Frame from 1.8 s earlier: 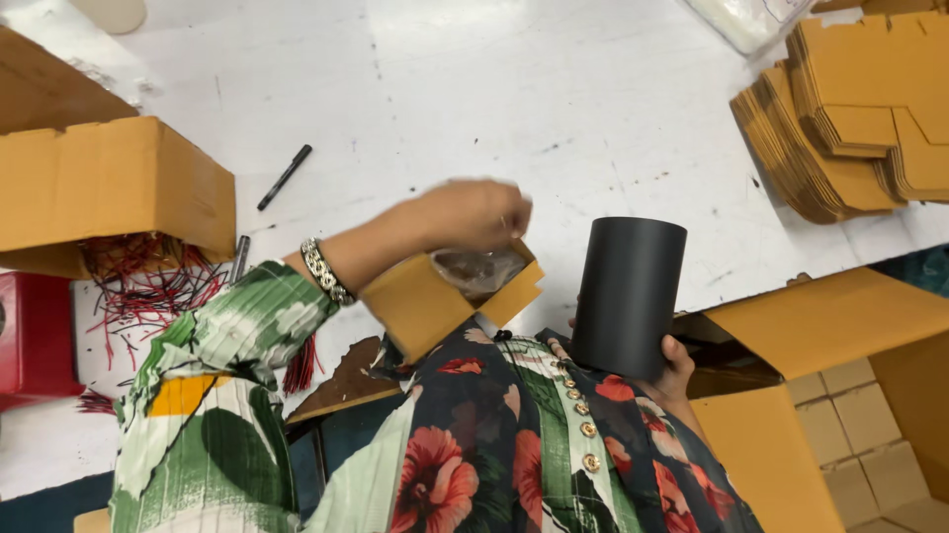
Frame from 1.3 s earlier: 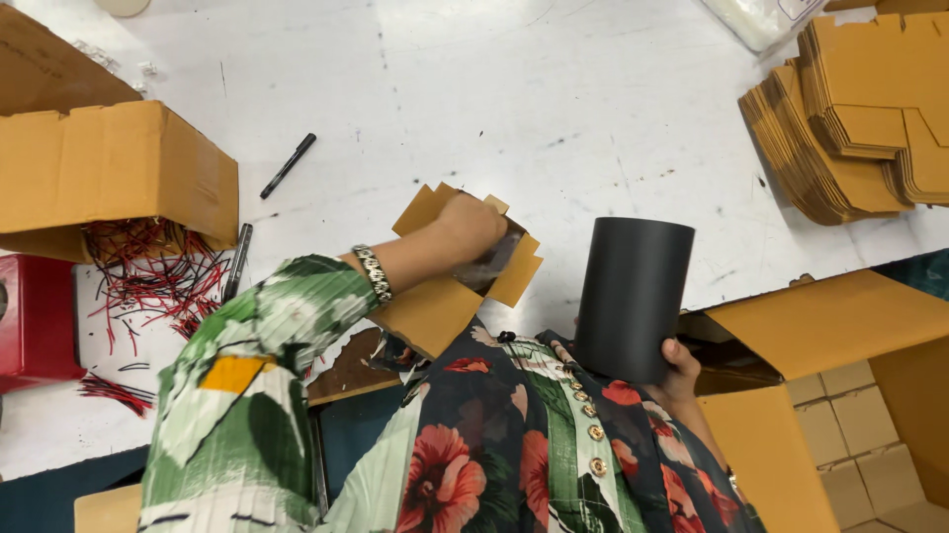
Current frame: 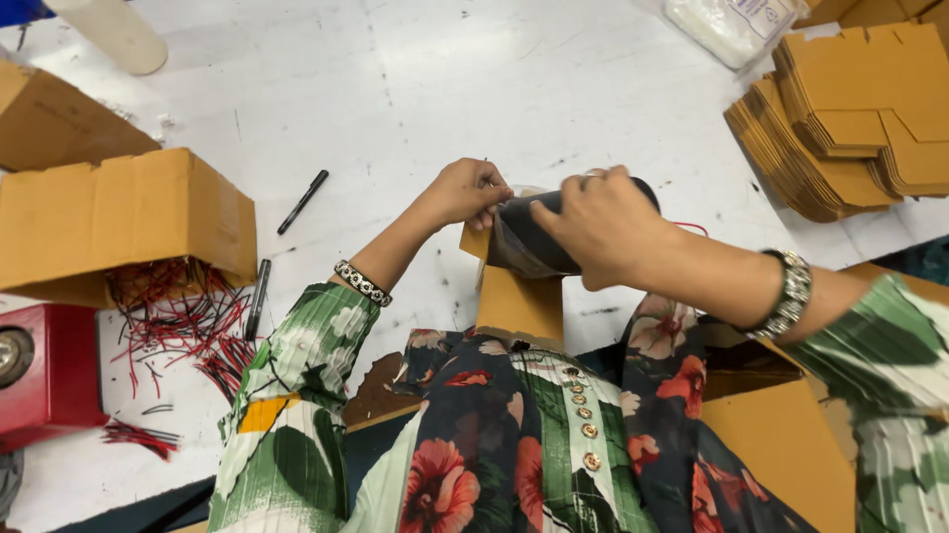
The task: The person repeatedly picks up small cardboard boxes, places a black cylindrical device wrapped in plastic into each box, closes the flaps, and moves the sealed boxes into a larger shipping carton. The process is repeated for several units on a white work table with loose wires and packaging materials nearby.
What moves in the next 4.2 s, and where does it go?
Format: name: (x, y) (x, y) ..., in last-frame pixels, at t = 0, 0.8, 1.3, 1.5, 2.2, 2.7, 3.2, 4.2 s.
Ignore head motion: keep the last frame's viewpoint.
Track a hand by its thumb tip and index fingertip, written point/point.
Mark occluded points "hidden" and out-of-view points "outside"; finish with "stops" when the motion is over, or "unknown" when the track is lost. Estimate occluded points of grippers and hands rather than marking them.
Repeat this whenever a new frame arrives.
black cylindrical device: (566, 230) (534, 224) stops
clear plastic bag: (516, 237) (530, 202) stops
left hand: (511, 191)/(502, 198) (515, 224)/(512, 193) (547, 275)/(555, 268) (538, 270)/(542, 261) (538, 271)/(541, 264) (529, 257)/(526, 248) (527, 265)/(524, 261) (436, 293)/(432, 258)
right hand: (597, 264)/(547, 205) (574, 340)/(568, 327) (575, 334)/(571, 329) (558, 326)/(558, 307) (573, 283)/(569, 270) (591, 273)/(580, 263) (571, 236)/(559, 214) (536, 240)/(545, 217)

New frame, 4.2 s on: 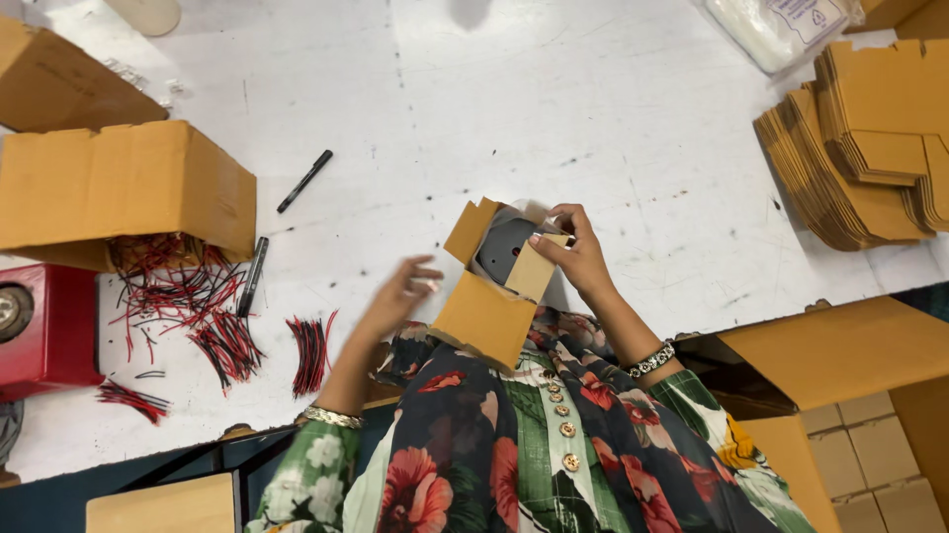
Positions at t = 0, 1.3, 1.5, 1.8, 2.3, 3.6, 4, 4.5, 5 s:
small cardboard box: (501, 274) (528, 260) (525, 260) (520, 262) (515, 267) (512, 277) (513, 281) (517, 288) (517, 292)
left hand: (431, 288)/(430, 251) (524, 245)/(524, 201) (524, 218)/(525, 214) (521, 221)/(518, 221) (515, 228)/(510, 227) (522, 247)/(507, 237) (528, 250)/(511, 232) (532, 282)/(522, 235) (533, 290)/(526, 239)
right hand: (535, 241)/(547, 217) (541, 200)/(531, 204) (549, 198)/(536, 212) (546, 197)/(540, 223) (541, 225)/(533, 216) (529, 231)/(518, 223) (528, 230)/(518, 226) (528, 244)/(528, 246) (530, 250)/(532, 247)

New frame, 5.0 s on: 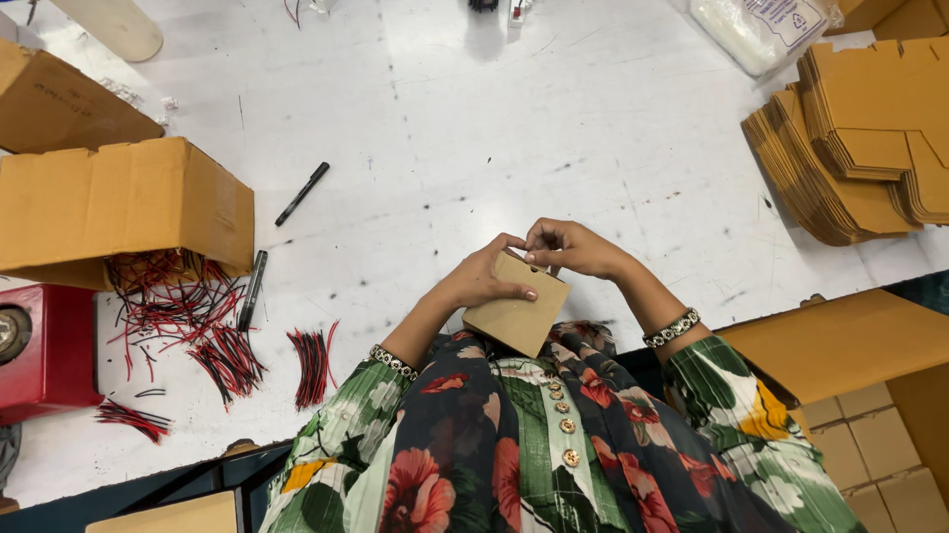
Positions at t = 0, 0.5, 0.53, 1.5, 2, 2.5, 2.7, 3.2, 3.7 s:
small cardboard box: (517, 303) (513, 306) (513, 305) (601, 278) (700, 333) outside outside outside outside
left hand: (533, 299)/(524, 248) (533, 296)/(523, 255) (533, 296)/(523, 255) (519, 226)/(523, 232) (523, 293)/(534, 302) (538, 301)/(541, 305) (576, 339)/(576, 339) (583, 391)/(584, 387) (605, 394)/(609, 378)
right hand: (529, 259)/(531, 256) (540, 266)/(535, 255) (539, 266)/(534, 254) (534, 310)/(573, 259) (557, 343)/(595, 267) outside outside outside (624, 438)/(622, 400)

